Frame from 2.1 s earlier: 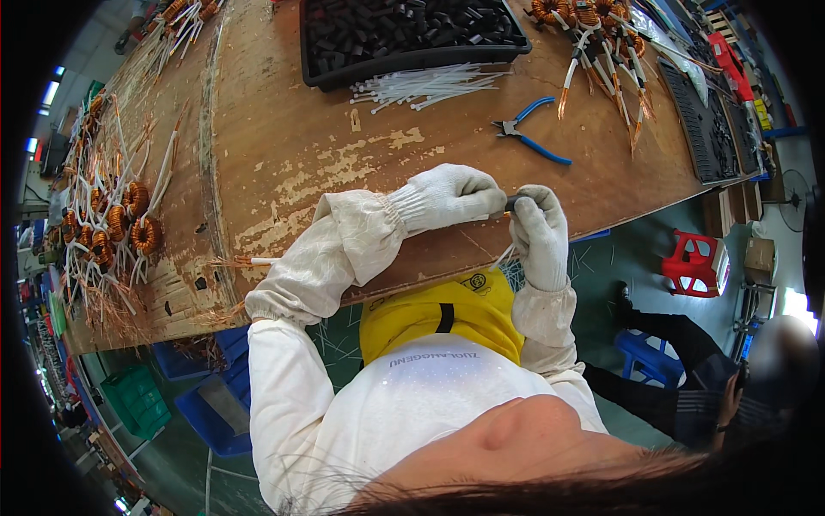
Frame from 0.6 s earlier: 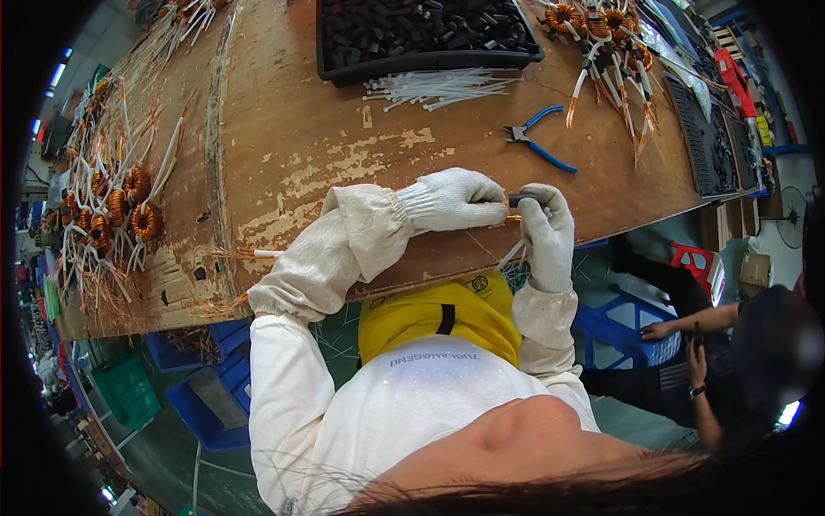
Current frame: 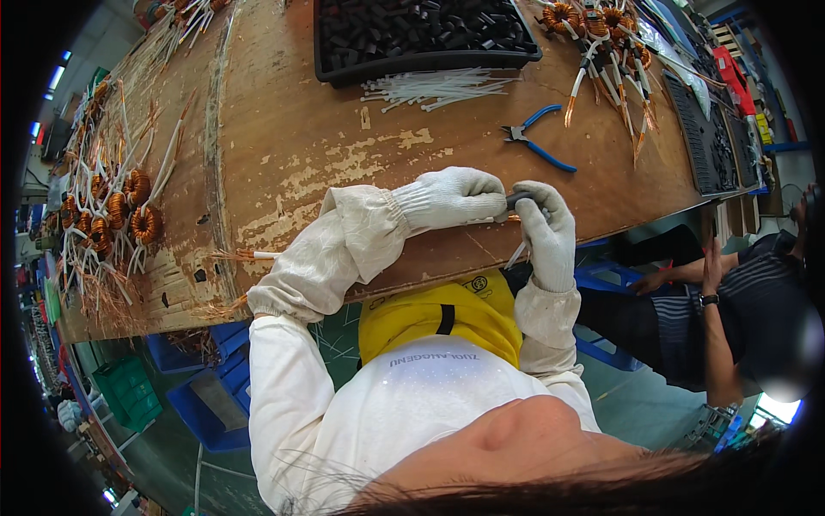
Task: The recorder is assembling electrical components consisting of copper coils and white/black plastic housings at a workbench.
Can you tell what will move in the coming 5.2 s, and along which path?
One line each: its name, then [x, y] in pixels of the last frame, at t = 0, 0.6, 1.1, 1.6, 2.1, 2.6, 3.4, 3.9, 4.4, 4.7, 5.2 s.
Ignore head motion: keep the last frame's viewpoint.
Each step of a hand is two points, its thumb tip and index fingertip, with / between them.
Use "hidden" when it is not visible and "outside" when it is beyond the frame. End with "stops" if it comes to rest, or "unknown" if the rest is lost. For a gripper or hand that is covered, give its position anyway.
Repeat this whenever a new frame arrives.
copper toroidal coil with white-sleeved leads: [380, 235] [403, 229] [404, 229] [403, 228] [365, 232] [335, 228] [333, 230] [332, 230] [326, 236] stops
short black sleeve: [514, 200] [509, 202] [511, 204] [507, 204] [497, 206] [490, 202] [460, 214] [452, 214] [443, 210] [435, 206] [438, 212]
small bunch of white zip ties: [517, 254] [510, 258] [549, 238] [588, 217] [594, 204] [585, 203] [560, 205] [555, 190] [541, 205] [530, 193] [526, 209]
left hand: [503, 206]/[498, 212] [497, 213]/[494, 215] [499, 218]/[491, 216] [490, 220]/[479, 211] [430, 228]/[415, 214] [428, 231]/[419, 224] [427, 231]/[418, 224] [425, 233]/[415, 226] [417, 226]/[408, 222] stops
right hand: [522, 202]/[519, 192] [516, 204]/[512, 186] [516, 205]/[517, 194] [516, 210]/[520, 189] [508, 211]/[509, 196] [499, 211]/[505, 200] [473, 215]/[477, 205] [470, 217]/[472, 211] [453, 214]/[457, 205] [444, 215]/[448, 207] [436, 215]/[436, 203]

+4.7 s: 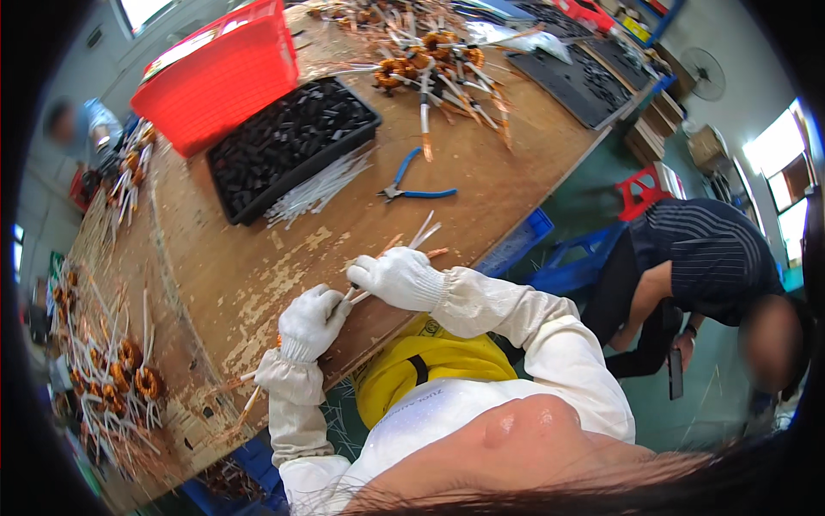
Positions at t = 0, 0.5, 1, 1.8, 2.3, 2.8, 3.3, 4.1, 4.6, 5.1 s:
copper toroidal coil with white-sleeved leads: [281, 342] [284, 339] [281, 338] [322, 321] [304, 338] [287, 336] stops
short black sleeve: [356, 283] [358, 286] [352, 286] [363, 274] [360, 274] [357, 273] [363, 281] [370, 289] [370, 284] [373, 280]
small bunch of white zip ties: [424, 232] [426, 247] [419, 245] [433, 239] [434, 246] [424, 244] hidden hidden hidden [426, 221]
left hand: [347, 307]/[341, 305] [351, 307]/[343, 305] [342, 304]/[337, 305] [347, 259]/[345, 254] [369, 282]/[362, 279] [349, 296]/[340, 297] [359, 298]/[351, 299] stops
right hand: [367, 286]/[365, 279] [358, 289]/[352, 279] [362, 290]/[356, 276] [375, 264]/[367, 252] [382, 267]/[373, 262] [373, 266]/[359, 253] [372, 281]/[366, 275] [376, 288]/[372, 282] [378, 284]/[372, 275] [385, 286]/[373, 268]

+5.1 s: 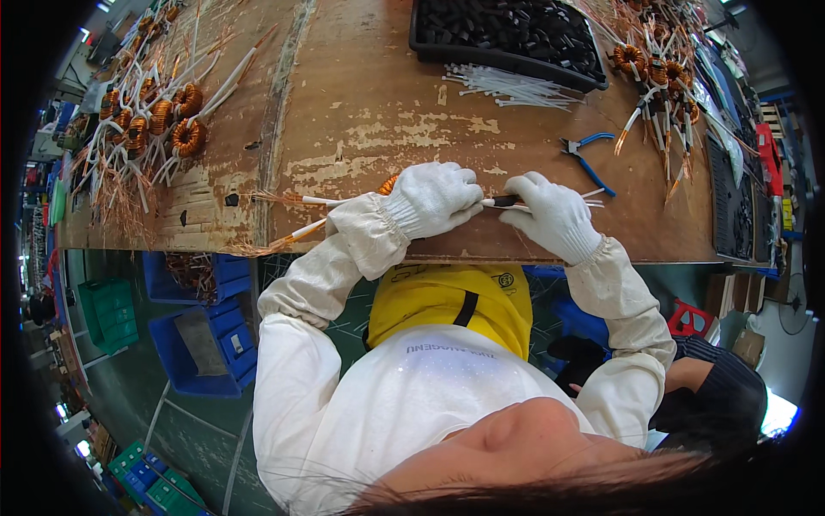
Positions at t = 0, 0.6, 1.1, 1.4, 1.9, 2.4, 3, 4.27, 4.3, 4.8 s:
copper toroidal coil with white-sleeved leads: [388, 187] [389, 186] [390, 184] [390, 185] [390, 183] [402, 185] [396, 200] [390, 195] [390, 194] [374, 174]
short black sleeve: [505, 201] [493, 206] [496, 205] [498, 199] [498, 201] [487, 200] [471, 199] [441, 190] [443, 189] hidden
short black sleeve: hidden hidden hidden hidden hidden hidden hidden [610, 240] [610, 239] [558, 195]
small bunch of white zip ties: [590, 199] [572, 194] [577, 192] [590, 185] [591, 194] [591, 186] [624, 202] [590, 258] [591, 257] [557, 228]
right hand: [511, 215]/[515, 192] [499, 213]/[504, 199] [501, 209]/[505, 195] [508, 197]/[510, 175] [513, 208]/[518, 197] [520, 208]/[520, 200] [543, 189]/[549, 166] [621, 245]/[624, 236] [620, 245]/[624, 235] [569, 194]/[567, 173]

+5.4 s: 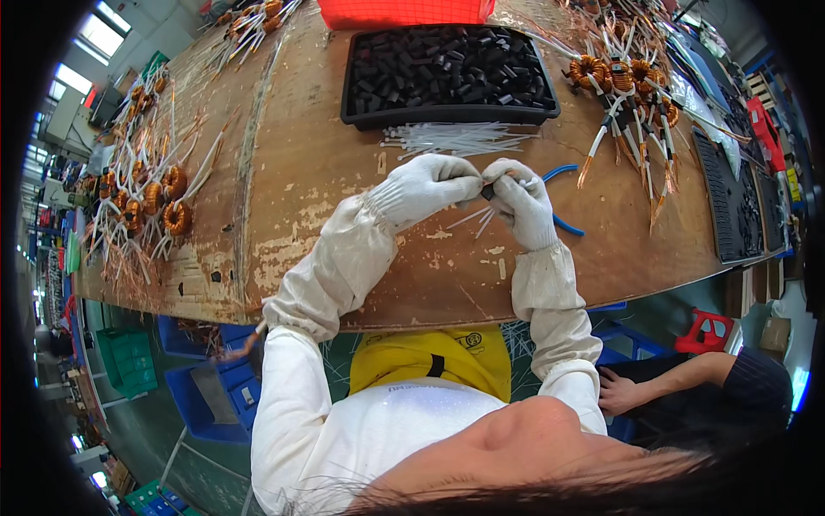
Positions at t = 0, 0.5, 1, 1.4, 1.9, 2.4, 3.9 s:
copper toroidal coil with white-sleeved leads: [316, 258] [320, 242] [321, 247] [322, 247] [319, 249] [318, 250] [333, 249]
short black sleeve: [489, 191] [500, 190] [524, 166] [515, 171] [509, 175] [512, 168] [487, 175]
small bunch of white zip ties: [483, 217] [491, 206] [522, 195] [520, 196] [510, 201] [508, 204] [514, 200]
left hand: [478, 184]/[481, 188] [487, 189]/[488, 192] [487, 179]/[489, 183] [486, 183]/[488, 183] [486, 188]/[489, 184] [485, 180]/[488, 180] [441, 199]/[436, 188]
right hand: [498, 179]/[486, 176] [509, 180]/[499, 180] [536, 167]/[535, 153] [518, 175]/[525, 157] [512, 177]/[516, 160] [518, 174]/[519, 157] [492, 182]/[490, 167]

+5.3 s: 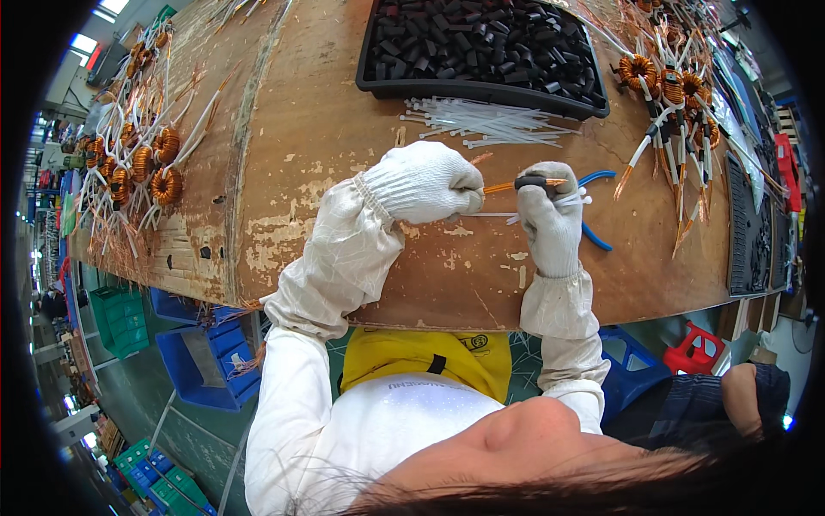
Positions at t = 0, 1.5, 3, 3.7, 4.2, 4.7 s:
copper toroidal coil with white-sleeved leads: [335, 239] [338, 233] [326, 244] [329, 258] [317, 250] [319, 252]
short black sleeve: [530, 183] [488, 185] hidden [430, 209] hidden hidden
small bunch of white zip ties: [541, 209] [536, 203] [528, 191] [554, 200] [464, 259] [436, 277]
left hand: [472, 203]/[468, 203] [466, 201]/[458, 195] [422, 213]/[419, 206] [388, 231]/[385, 211] [403, 232]/[421, 223] [415, 251]/[429, 241]
right hand: [529, 184]/[528, 167] [500, 188]/[500, 175] [498, 183]/[496, 181] [565, 167]/[555, 153] [449, 267]/[433, 295] [425, 286]/[415, 312]

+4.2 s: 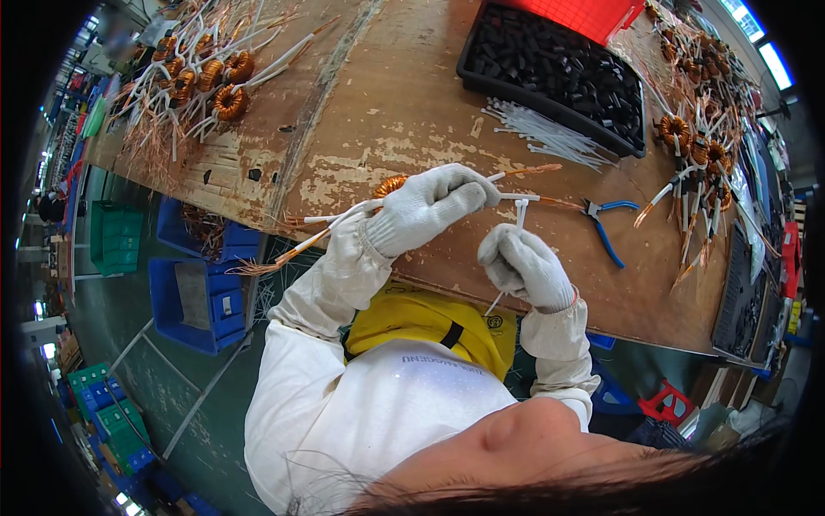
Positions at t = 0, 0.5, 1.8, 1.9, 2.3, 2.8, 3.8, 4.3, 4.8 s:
copper toroidal coil with white-sleeved leads: [392, 190] [393, 192] [397, 222] [398, 222] [402, 217] [394, 217] [403, 220] stops
small bunch of white zip ties: [518, 230] [492, 239] [522, 202] [516, 204] [510, 210] [505, 209] [501, 221] stops
left hand: [480, 191]/[490, 192] [484, 210]/[492, 209] [461, 198]/[455, 181] [453, 192]/[453, 177] [443, 156]/[448, 147] [452, 103]/[458, 99] [447, 168]/[452, 163] [448, 171]/[458, 181] [455, 187]/[466, 187]
right hand: [506, 233]/[483, 256] [481, 245]/[462, 269] [518, 184]/[507, 181] [509, 191]/[498, 187] [488, 194]/[484, 190] [485, 194]/[483, 189] [477, 204]/[470, 194] [476, 210]/[476, 207] [475, 209]/[476, 205]

